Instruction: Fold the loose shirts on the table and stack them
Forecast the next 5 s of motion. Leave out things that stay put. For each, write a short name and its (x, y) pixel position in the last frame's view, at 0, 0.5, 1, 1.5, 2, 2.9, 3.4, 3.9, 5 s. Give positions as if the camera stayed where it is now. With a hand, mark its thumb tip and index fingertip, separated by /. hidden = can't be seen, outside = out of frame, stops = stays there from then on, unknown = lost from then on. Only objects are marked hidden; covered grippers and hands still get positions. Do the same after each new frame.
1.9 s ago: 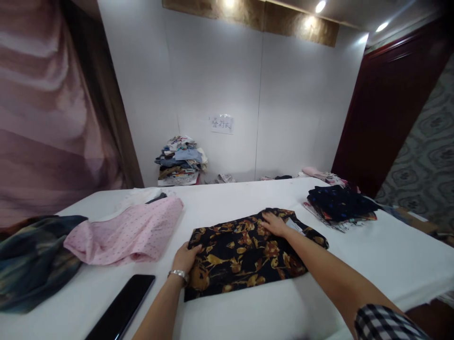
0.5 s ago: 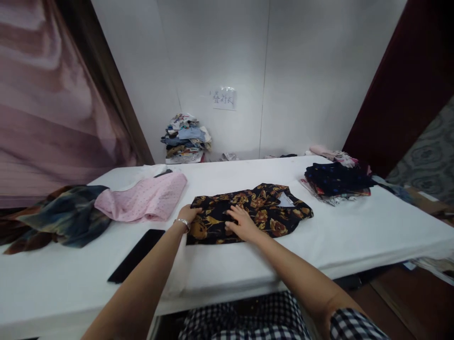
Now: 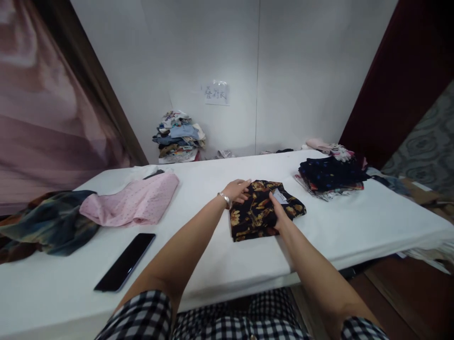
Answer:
black and gold floral shirt: (261, 210) (258, 211) (255, 212) (257, 211) (260, 212) (253, 209) (244, 168) (240, 226) (242, 229)
left hand: (250, 182)/(246, 186) (233, 199)/(230, 205) (229, 208)/(224, 204) (239, 204)/(237, 202) (238, 201)/(238, 193) (251, 188)/(248, 191) (223, 177)/(225, 172) (218, 242)/(221, 238) (220, 210)/(221, 212)
right hand: (268, 193)/(254, 199) (256, 200)/(254, 196) (253, 209)/(255, 195) (267, 226)/(270, 214) (274, 224)/(274, 213) (263, 213)/(265, 215) (270, 182)/(270, 174) (276, 239)/(270, 233) (269, 212)/(271, 206)

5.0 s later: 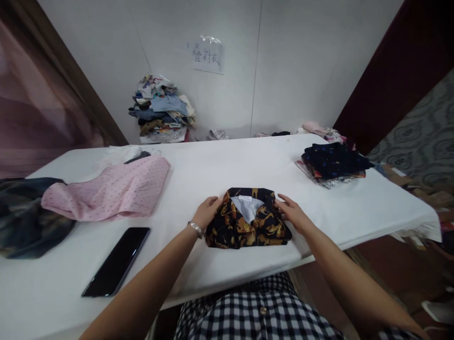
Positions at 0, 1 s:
left hand: (223, 200)/(222, 202) (242, 218)/(236, 202)
right hand: (276, 202)/(276, 195) (253, 222)/(251, 206)

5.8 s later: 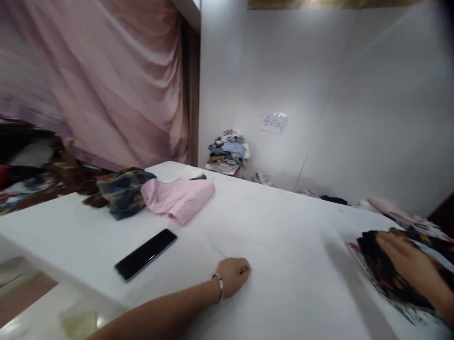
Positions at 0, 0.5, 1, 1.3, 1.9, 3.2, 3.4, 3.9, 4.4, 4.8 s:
pink dotted shirt: (179, 198) (179, 198) (176, 195) (205, 193) (260, 255) (219, 179) (240, 189) (238, 224) (255, 227) (250, 234)
left hand: (247, 271)/(249, 273) (216, 204)/(218, 201) (186, 205)/(186, 200) (225, 196)/(229, 187) (249, 238)/(247, 228) (266, 140)/(273, 139) (301, 231)/(317, 218) (229, 227)/(230, 214) (220, 199)/(220, 204) (216, 178)/(217, 183)

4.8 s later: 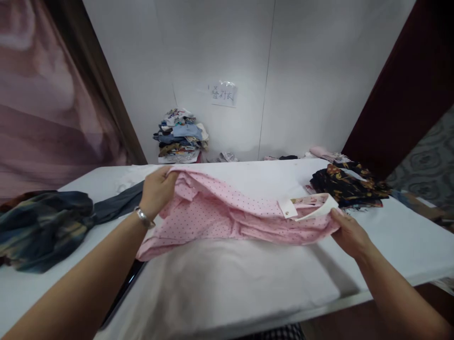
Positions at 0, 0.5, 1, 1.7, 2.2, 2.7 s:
pink dotted shirt: (234, 213) (240, 198) (237, 202) (242, 220) (241, 227) (240, 217)
left hand: (178, 170)/(181, 176) (240, 153)/(238, 143) (212, 215)/(210, 211) (238, 289)/(238, 288) (271, 272)/(267, 274) (210, 241)/(211, 239)
right hand: (329, 208)/(319, 203) (310, 186)/(309, 184) (273, 220)/(266, 213) (315, 253)/(303, 242) (286, 257)/(278, 253) (359, 233)/(342, 228)

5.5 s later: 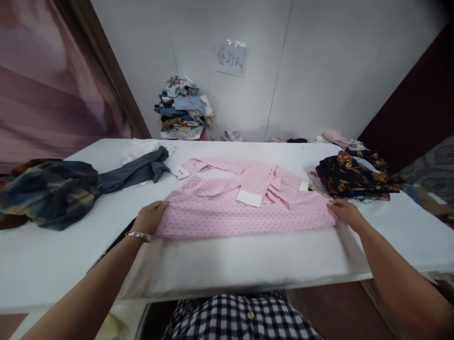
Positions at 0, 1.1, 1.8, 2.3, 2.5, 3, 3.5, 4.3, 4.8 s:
pink dotted shirt: (245, 202) (235, 202) (237, 202) (246, 202) (242, 202) (240, 202) (243, 203) (241, 200) (243, 205)
left hand: (168, 202)/(169, 206) (174, 206)/(171, 208) (246, 201)/(249, 200) (241, 175)/(230, 173) (219, 204)/(210, 193) (195, 213)/(191, 207) (178, 206)/(176, 208) (196, 223)/(198, 226) (193, 209)/(197, 201)

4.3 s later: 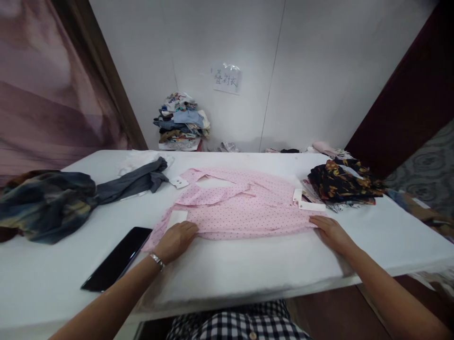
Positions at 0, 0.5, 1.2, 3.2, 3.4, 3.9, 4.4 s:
pink dotted shirt: (240, 208) (242, 213) (235, 218) (231, 211) (230, 212) (240, 222) (237, 223)
left hand: (195, 233)/(197, 236) (192, 218)/(196, 210) (181, 184)/(178, 186) (181, 178)/(181, 180) (175, 180)/(177, 182) (166, 219)/(173, 221) (167, 224)/(171, 229)
right hand: (319, 227)/(309, 221) (314, 221)/(308, 218) (280, 228)/(274, 216) (307, 141)/(312, 141) (325, 164)/(331, 166) (333, 228)/(334, 225) (328, 242)/(344, 223)

